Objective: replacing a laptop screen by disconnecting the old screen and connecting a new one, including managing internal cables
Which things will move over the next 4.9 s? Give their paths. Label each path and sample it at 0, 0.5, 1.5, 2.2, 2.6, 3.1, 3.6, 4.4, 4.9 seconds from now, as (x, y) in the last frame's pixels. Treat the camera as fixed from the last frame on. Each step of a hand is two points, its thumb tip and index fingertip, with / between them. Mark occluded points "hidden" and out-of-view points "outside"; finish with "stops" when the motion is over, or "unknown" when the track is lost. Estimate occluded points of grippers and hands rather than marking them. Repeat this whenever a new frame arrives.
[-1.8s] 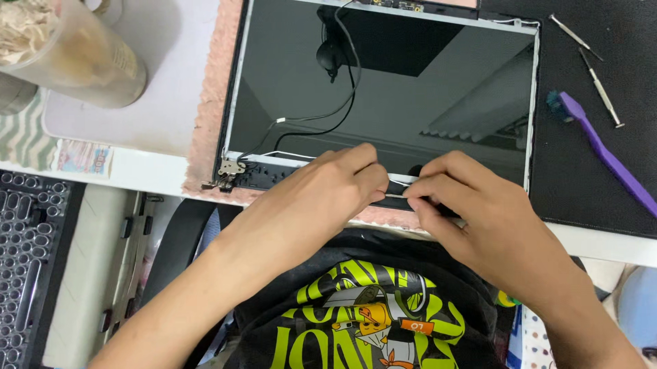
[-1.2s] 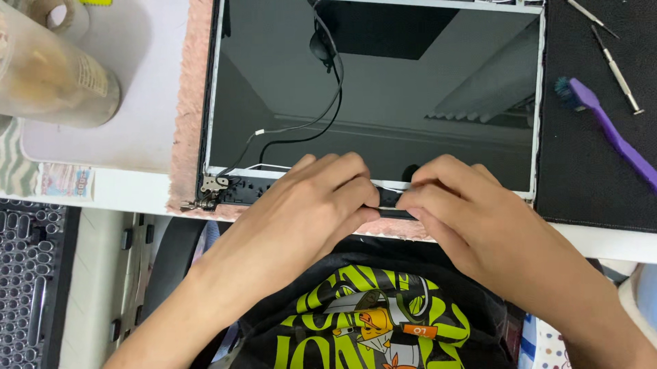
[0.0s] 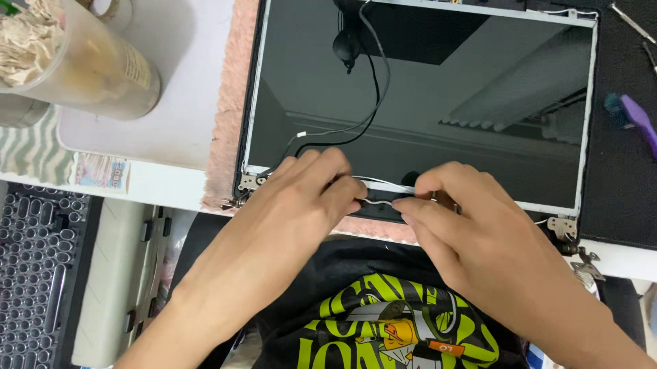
small silver precision screwdriver: (633, 24) (633, 24) (633, 24) (633, 24) (633, 24) (633, 24) (631, 17) (445, 215) (446, 226)
thin gray laptop cable: (378, 202) (367, 210) (374, 208) (361, 205) (375, 207) (387, 212) (383, 198) (377, 205) (376, 201)
left hand: (339, 210)/(354, 205) (347, 204)/(339, 214) (348, 222)/(341, 234) (327, 232)/(340, 206) (339, 232)/(356, 207) (364, 236)/(369, 211) (361, 213)/(360, 196) (340, 249)/(366, 207) (346, 244)/(368, 202)
right hand: (413, 218)/(403, 208) (393, 214)/(385, 211) (389, 223)/(403, 222) (395, 230)/(380, 218) (399, 224)/(384, 216) (567, 157)/(562, 144) outside (415, 216)/(413, 212) (412, 208)/(402, 214)

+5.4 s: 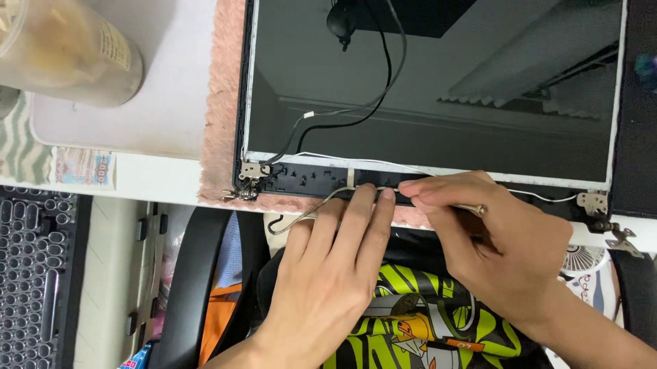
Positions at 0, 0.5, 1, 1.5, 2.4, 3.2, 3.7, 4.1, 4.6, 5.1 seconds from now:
small silver precision screwdriver: (455, 206) (452, 191) (441, 219) (457, 205) (445, 203) (440, 204) (501, 174) (428, 199) (418, 194) (416, 205)
thin gray laptop cable: (393, 190) (394, 192) (378, 190) (400, 195) (378, 188) (375, 189) (384, 192) (357, 193) (355, 187) (343, 188)
left hand: (359, 237)/(385, 190) (355, 244)/(384, 192) (358, 244)/(382, 191) (361, 248)/(384, 191) (348, 228)/(363, 187) (330, 233)/(360, 184) (325, 221)/(315, 196) (319, 211)/(313, 194) (317, 196)/(311, 195) (316, 205)/(312, 199)
right hand: (425, 199)/(422, 198) (429, 196)/(429, 193) (425, 203)/(410, 204) (429, 194)/(420, 201) (411, 199)/(405, 195) (402, 193)/(392, 197) (464, 172)/(465, 166) (387, 197)/(383, 193) (384, 188)/(380, 187) (371, 192)/(366, 197)

